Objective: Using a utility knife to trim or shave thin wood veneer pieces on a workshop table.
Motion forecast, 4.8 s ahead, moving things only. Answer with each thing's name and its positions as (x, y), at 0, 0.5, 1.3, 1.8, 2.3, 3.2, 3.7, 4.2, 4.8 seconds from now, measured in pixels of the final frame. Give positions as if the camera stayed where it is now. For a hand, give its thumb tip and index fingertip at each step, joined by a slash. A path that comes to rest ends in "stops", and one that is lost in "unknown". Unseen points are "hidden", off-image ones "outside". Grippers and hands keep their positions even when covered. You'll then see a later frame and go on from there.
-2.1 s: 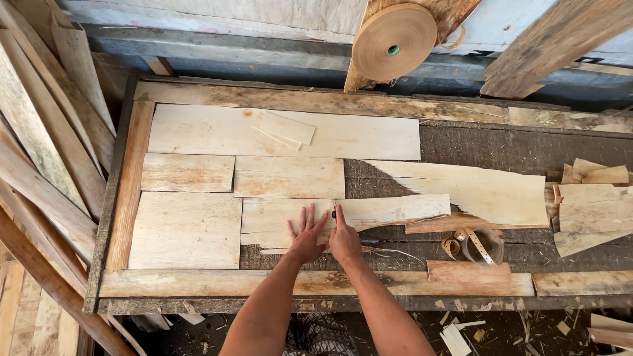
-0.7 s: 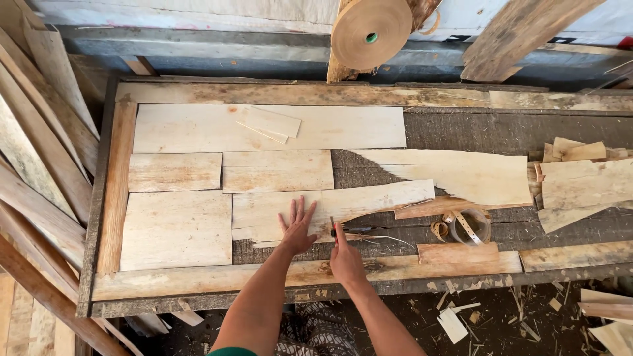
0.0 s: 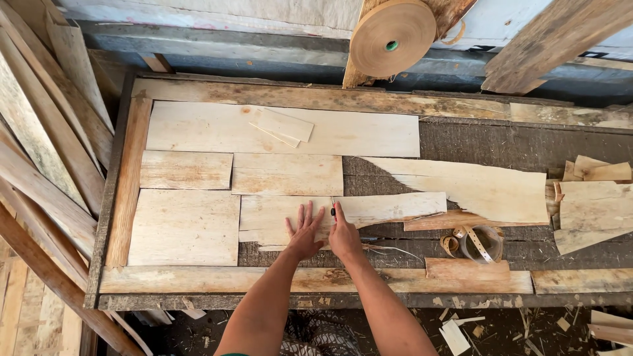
red utility knife: (333, 211) (333, 245) (332, 266) (339, 227) (332, 210) (332, 257) (334, 270) (352, 265) (357, 228)
right hand: (333, 223)/(341, 200) (332, 263)/(342, 235) (333, 284)/(339, 257) (340, 241)/(347, 216) (334, 223)/(340, 198) (331, 276)/(340, 249) (335, 285)/(342, 257) (346, 275)/(356, 273) (347, 238)/(360, 244)

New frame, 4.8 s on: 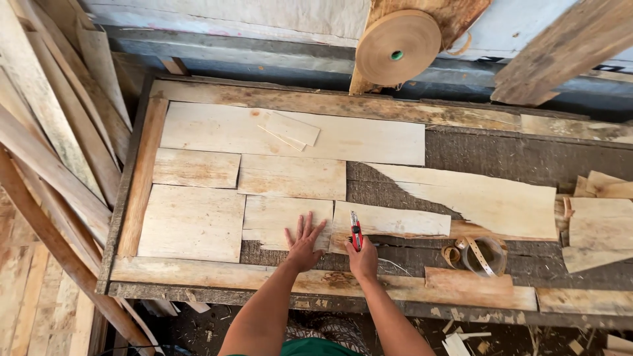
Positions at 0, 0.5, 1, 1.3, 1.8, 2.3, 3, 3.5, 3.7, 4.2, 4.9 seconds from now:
red utility knife: (356, 232) (346, 236) (346, 229) (350, 220) (330, 161) (340, 193) (340, 225) (324, 236) (307, 245) (291, 244) (281, 244)
long notched veneer piece with brown stain: (392, 222) (391, 226) (393, 214) (394, 208) (376, 149) (358, 149) stops
left hand: (323, 254)/(325, 220) (324, 253)/(325, 220) (324, 252)/(326, 219) (322, 253)/(325, 219) (320, 251)/(325, 218) (318, 253)/(323, 220) (277, 223)/(279, 218) (270, 232)/(272, 224) stops
right hand: (345, 241)/(358, 248) (340, 249)/(352, 249) (345, 235)/(351, 236) (348, 227)/(352, 228) (327, 167)/(333, 168) (331, 203)/(338, 203) (329, 235)/(339, 235) (317, 244)/(328, 241) (307, 251)/(311, 246) (297, 249)/(297, 246) (291, 248)/(286, 241)

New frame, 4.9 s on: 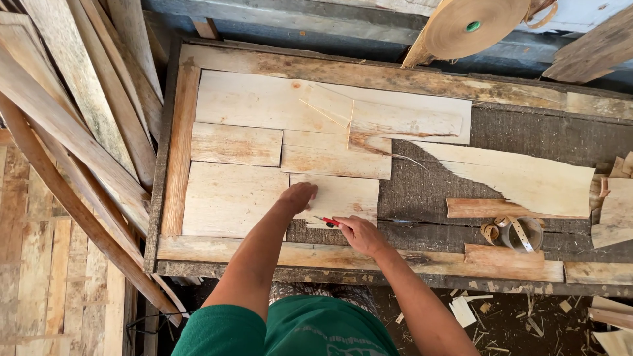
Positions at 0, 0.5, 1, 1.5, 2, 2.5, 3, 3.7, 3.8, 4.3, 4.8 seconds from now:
red utility knife: (331, 222) (308, 221) (305, 221) (305, 221) (304, 219) (309, 220) (313, 220) (327, 221) (330, 221) (347, 222) (356, 223)
right hand: (342, 225)/(335, 218) (318, 224)/(312, 216) (313, 223)/(307, 214) (312, 223)/(307, 215) (314, 222)/(307, 215) (319, 221)/(313, 216) (324, 221)/(316, 216) (337, 222)/(330, 217) (340, 221)/(332, 217) (356, 224)/(349, 218) (366, 225)/(359, 219)

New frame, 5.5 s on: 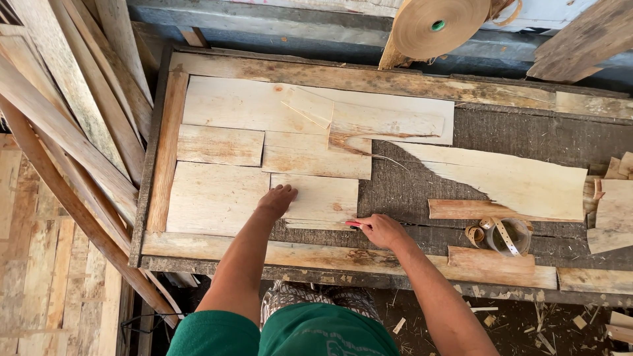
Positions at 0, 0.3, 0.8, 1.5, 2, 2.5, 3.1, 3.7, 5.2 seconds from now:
red utility knife: (354, 224) (358, 225) (376, 226) (343, 230) (345, 225) (345, 209) (334, 262) (352, 218) (391, 186)
pale rectangular veneer piece: (314, 199) (314, 199) (314, 199) (314, 199) (314, 199) (314, 199) (314, 199) (314, 199) (334, 227)
thin narrow veneer strip: (319, 225) (319, 225) (319, 225) (319, 225) (315, 221) (321, 206) (313, 274) hidden hidden
left hand: (286, 203)/(292, 197) (285, 203)/(291, 198) (285, 203)/(291, 196) (282, 210)/(288, 200) (279, 196)/(283, 193) (302, 190)/(303, 198) (294, 229)/(288, 230) (294, 228)/(296, 207) (269, 187)/(276, 198)
right hand: (362, 226)/(355, 221) (368, 226)/(361, 221) (387, 228)/(380, 223) (346, 235)/(347, 225) (347, 232)/(347, 223) (342, 216)/(344, 215) (337, 273)/(336, 268) (350, 226)/(350, 225) (379, 200)/(377, 200)

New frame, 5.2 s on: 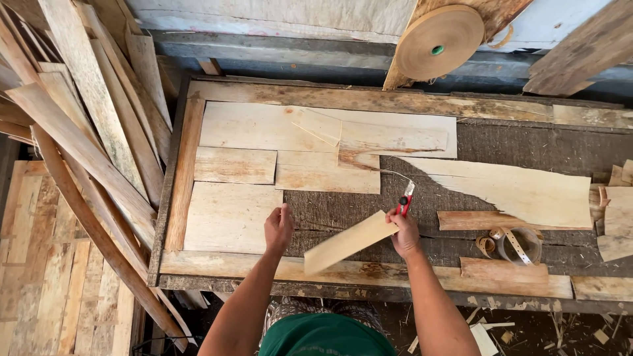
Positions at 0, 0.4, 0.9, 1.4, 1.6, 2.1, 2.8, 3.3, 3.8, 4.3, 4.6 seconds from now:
red utility knife: (405, 202) (394, 215) (394, 213) (390, 212) (387, 212) (379, 206) (380, 206) (380, 204) stops
pale rectangular veneer piece: (351, 242) (341, 231) (336, 224) (335, 225) (336, 225) (328, 215) stops
left hand: (286, 204)/(293, 215) (296, 220)/(291, 222) (286, 227)/(286, 221) (286, 224)/(288, 212) (284, 223)/(288, 212) (286, 230)/(282, 213) (294, 236)/(282, 211) stops
right hand: (393, 216)/(391, 216) (383, 228)/(383, 213) (387, 222)/(387, 214) (382, 220)/(382, 215) (378, 219)/(379, 220) (372, 214)/(372, 213) (372, 216)/(373, 212) (372, 213)/(373, 210) stops

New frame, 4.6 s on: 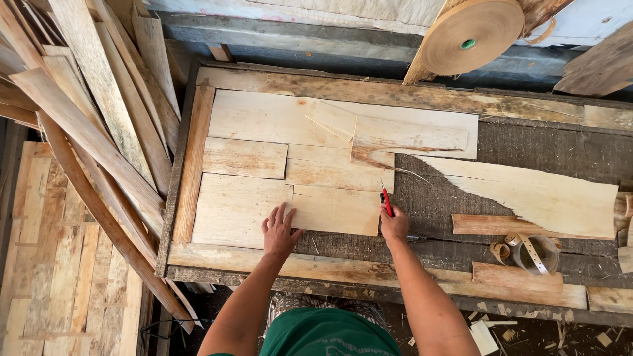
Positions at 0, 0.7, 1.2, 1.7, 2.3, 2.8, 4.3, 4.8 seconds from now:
left hand: (304, 231)/(293, 209) (303, 224)/(295, 206) (346, 227)/(345, 200) (346, 229)/(344, 200) (343, 230)/(352, 200) stops
right hand: (381, 207)/(382, 205) (385, 207)/(385, 206) (384, 211)/(384, 207) (377, 213)/(379, 209) (380, 207)/(378, 196) (380, 200)/(378, 192) stops

